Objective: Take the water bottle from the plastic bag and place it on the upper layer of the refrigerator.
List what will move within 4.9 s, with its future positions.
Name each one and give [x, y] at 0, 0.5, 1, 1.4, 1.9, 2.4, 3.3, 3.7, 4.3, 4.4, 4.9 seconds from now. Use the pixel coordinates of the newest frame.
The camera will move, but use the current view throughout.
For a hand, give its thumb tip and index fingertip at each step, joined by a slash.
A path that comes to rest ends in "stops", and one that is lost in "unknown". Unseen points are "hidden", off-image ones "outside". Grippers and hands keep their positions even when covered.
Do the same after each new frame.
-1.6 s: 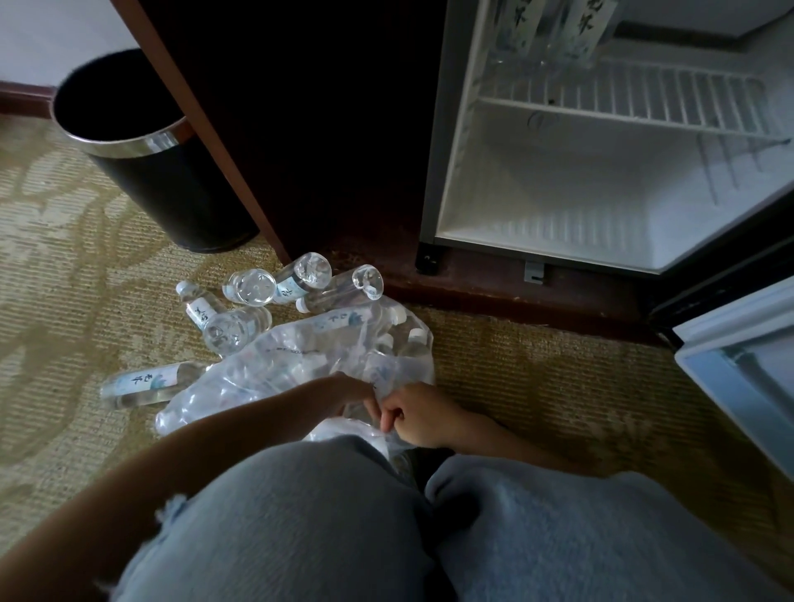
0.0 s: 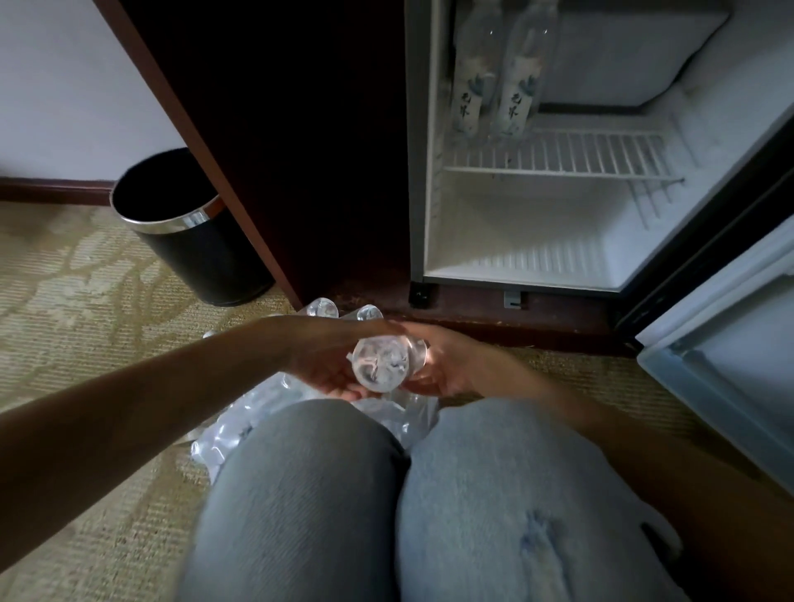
clear water bottle with white cap: [387, 361] [509, 256] [570, 190] [603, 103] [590, 108] [589, 93] [579, 83] [573, 77] [571, 78] [572, 77] [568, 105]
left hand: [401, 360]/[394, 381] [508, 301]/[477, 264] [584, 224]/[540, 202] [599, 162]/[569, 121] [593, 151]/[559, 131] [576, 150]/[539, 124] [549, 146]/[534, 140] [542, 142]/[535, 138] [538, 155]/[540, 146] [527, 161]/[534, 148] [466, 224]/[484, 211]
right hand: [389, 329]/[388, 360] [482, 228]/[482, 235] [538, 197]/[559, 159] [571, 135]/[616, 78] [562, 133]/[606, 77] [556, 139]/[585, 110] [551, 140]/[580, 113] [551, 140]/[572, 112] [550, 141]/[560, 121] [547, 144]/[560, 122] [564, 193]/[567, 162]

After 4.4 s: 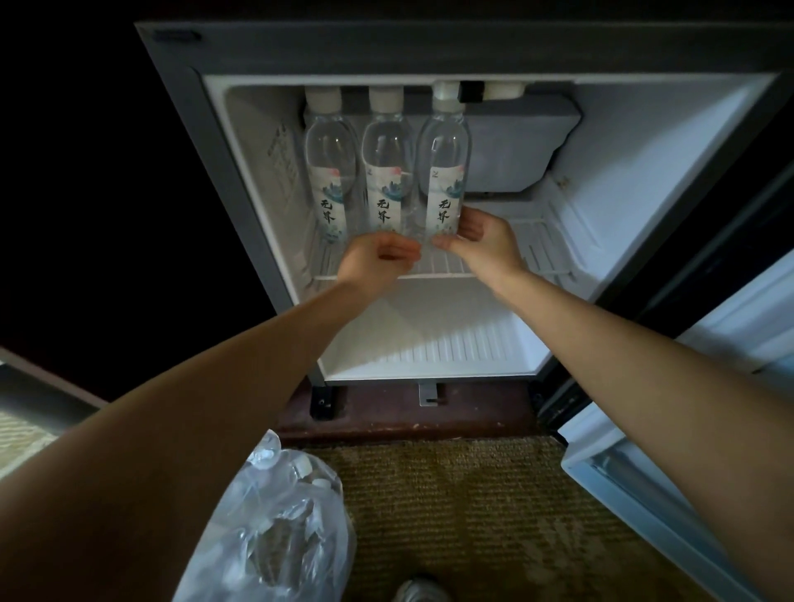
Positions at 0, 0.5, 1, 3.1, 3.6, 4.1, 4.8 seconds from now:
clear water bottle with white cap: [444, 174] [438, 204] stops
clear water bottle with white cap: hidden hidden hidden [278, 592] outside [317, 600] [341, 566]
clear plastic bag of bottles: [273, 528] [273, 528] [273, 528] [172, 598] [172, 596] [165, 600] [201, 584]
left hand: [409, 264]/[416, 249] [347, 345]/[364, 331] [280, 481]/[293, 472] [300, 591]/[291, 590] outside/[278, 560] [314, 550]/[315, 585] [270, 468]/[297, 514]
right hand: [430, 243]/[442, 216] [454, 297]/[453, 261] [296, 502]/[295, 489] [271, 569]/[296, 581] [266, 583]/[277, 587] [303, 576]/[298, 579] [297, 550]/[312, 543]

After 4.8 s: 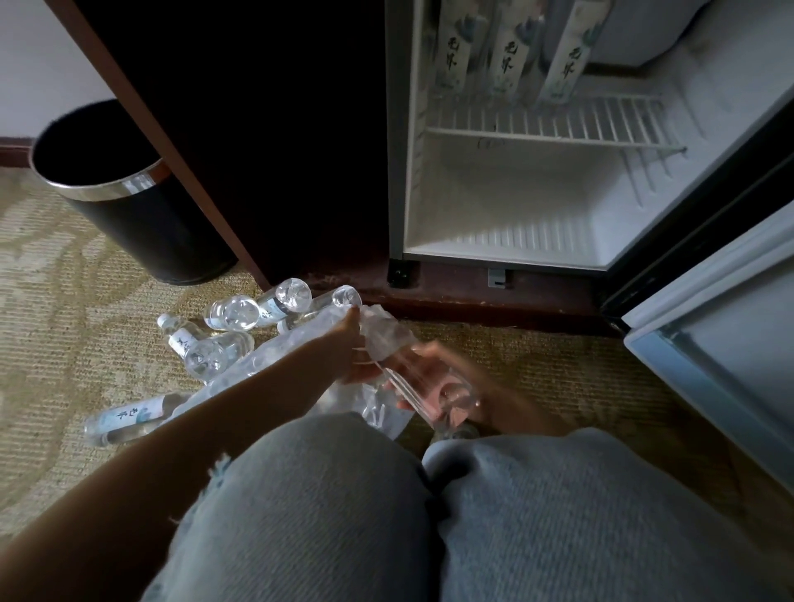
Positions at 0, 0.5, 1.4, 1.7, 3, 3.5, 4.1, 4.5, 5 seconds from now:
clear water bottle with white cap: [424, 382] [479, 295] [493, 273] [533, 247] [660, 65] [630, 43] [628, 40] [630, 36] [628, 50]
clear plastic bag of bottles: [316, 372] [314, 329] stops
left hand: [363, 305]/[384, 346] [453, 249]/[464, 298] [508, 234]/[496, 255] [578, 206]/[544, 218] [588, 156]/[598, 90] [597, 158]/[597, 75] [568, 131]/[578, 80] [564, 120]/[577, 95] [491, 160]/[516, 130]
right hand: [403, 351]/[399, 366] [486, 262]/[448, 290] [524, 235]/[472, 263] [579, 209]/[519, 230] [612, 84]/[674, 64] [588, 74]/[635, 45] [590, 69]/[629, 43] [588, 75]/[622, 52] [583, 117]/[617, 93]

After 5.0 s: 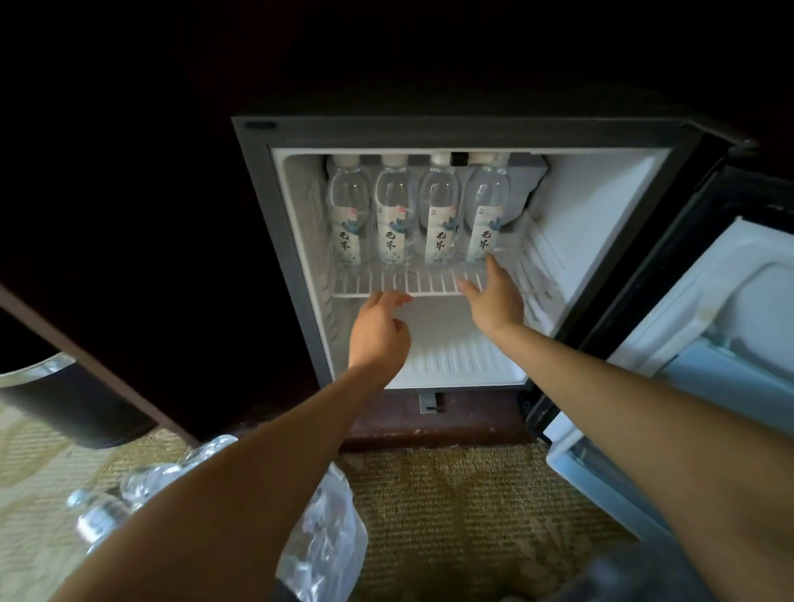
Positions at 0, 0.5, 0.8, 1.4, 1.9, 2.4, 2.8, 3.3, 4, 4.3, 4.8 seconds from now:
clear water bottle with white cap: hidden hidden hidden hidden hidden hidden hidden [285, 533] [325, 502] [332, 471] [341, 343]
clear plastic bag of bottles: [310, 540] [310, 540] [256, 551] [240, 577] [242, 584] [242, 586] [244, 587] [244, 578] [243, 564] [210, 522] [210, 522]
left hand: [387, 322]/[406, 294] [266, 529]/[286, 527] [237, 565]/[258, 515] outside/[246, 507] [275, 591]/[250, 494] [278, 592]/[253, 491] [284, 594]/[260, 492] [285, 588]/[261, 487] [330, 540]/[300, 467] [342, 515]/[309, 450] [391, 378]/[350, 389]
right hand: [459, 277]/[484, 255] [348, 394]/[351, 390] [281, 549]/[279, 548] [274, 535]/[277, 542] [290, 507]/[304, 471] [305, 521]/[306, 477] [299, 526]/[303, 492] [286, 553]/[306, 530] [335, 526]/[374, 521] [337, 472]/[379, 465] [324, 292]/[347, 313]

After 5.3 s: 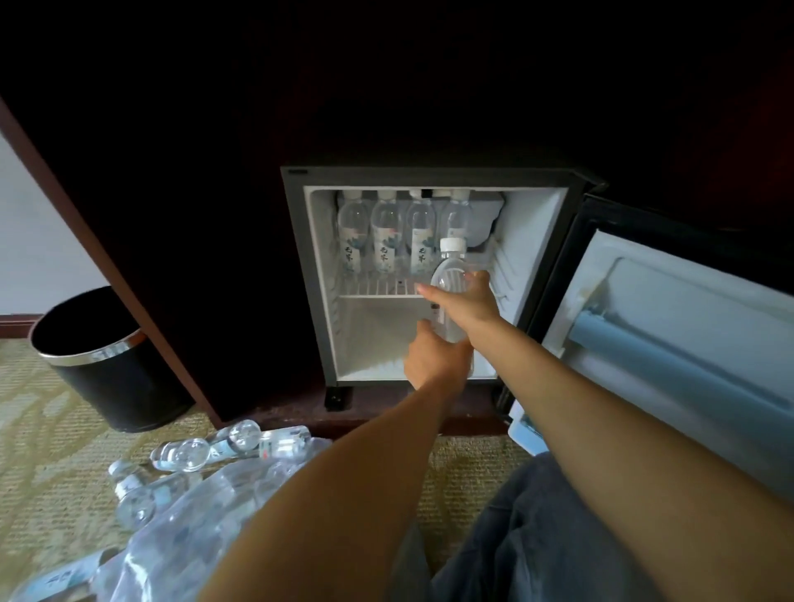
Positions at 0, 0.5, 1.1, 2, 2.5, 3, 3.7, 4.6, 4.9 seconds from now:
clear water bottle with white cap: [452, 295] [464, 320] [478, 277] [487, 238] stops
left hand: [467, 331]/[438, 329] [472, 357]/[446, 333] [480, 314]/[455, 296] [470, 302]/[471, 263] [468, 298]/[472, 267] [476, 270]/[473, 274] [460, 289]/[460, 268] [261, 465]/[272, 468] [275, 477]/[294, 471]
right hand: [418, 281]/[465, 274] [441, 293]/[454, 285] [438, 288]/[480, 280] [470, 259]/[498, 237] [488, 281]/[498, 263] [485, 272]/[495, 255] [482, 269]/[489, 258] [312, 431]/[312, 441] [303, 489]/[298, 495]

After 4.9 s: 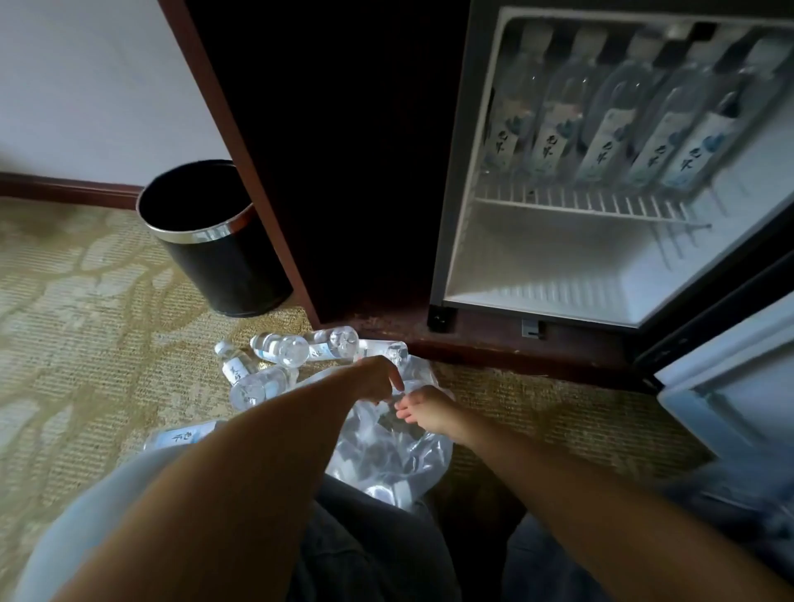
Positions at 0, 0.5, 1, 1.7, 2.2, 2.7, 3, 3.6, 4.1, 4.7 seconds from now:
clear water bottle with white cap: hidden hidden hidden hidden hidden hidden [461, 436] [551, 341] [555, 269] [505, 268]
clear plastic bag of bottles: [372, 441] [333, 437] [333, 445] [334, 457] [337, 464] [345, 456] [356, 450] [389, 431] stops
left hand: [383, 393]/[400, 389] [382, 444]/[364, 384] [379, 442]/[366, 388] [390, 450]/[376, 391] [389, 465]/[382, 397] [413, 451]/[407, 397] [397, 452]/[387, 412] [545, 397]/[562, 360] [585, 310]/[555, 282] [527, 292]/[506, 263]
right hand: [410, 410]/[401, 413] [388, 417]/[376, 393] [378, 431]/[377, 406] [393, 440]/[401, 458] [397, 432]/[401, 405] [420, 422]/[419, 416] [497, 396]/[494, 391] [602, 263]/[576, 259] [577, 220]/[557, 250] [494, 290]/[503, 261]

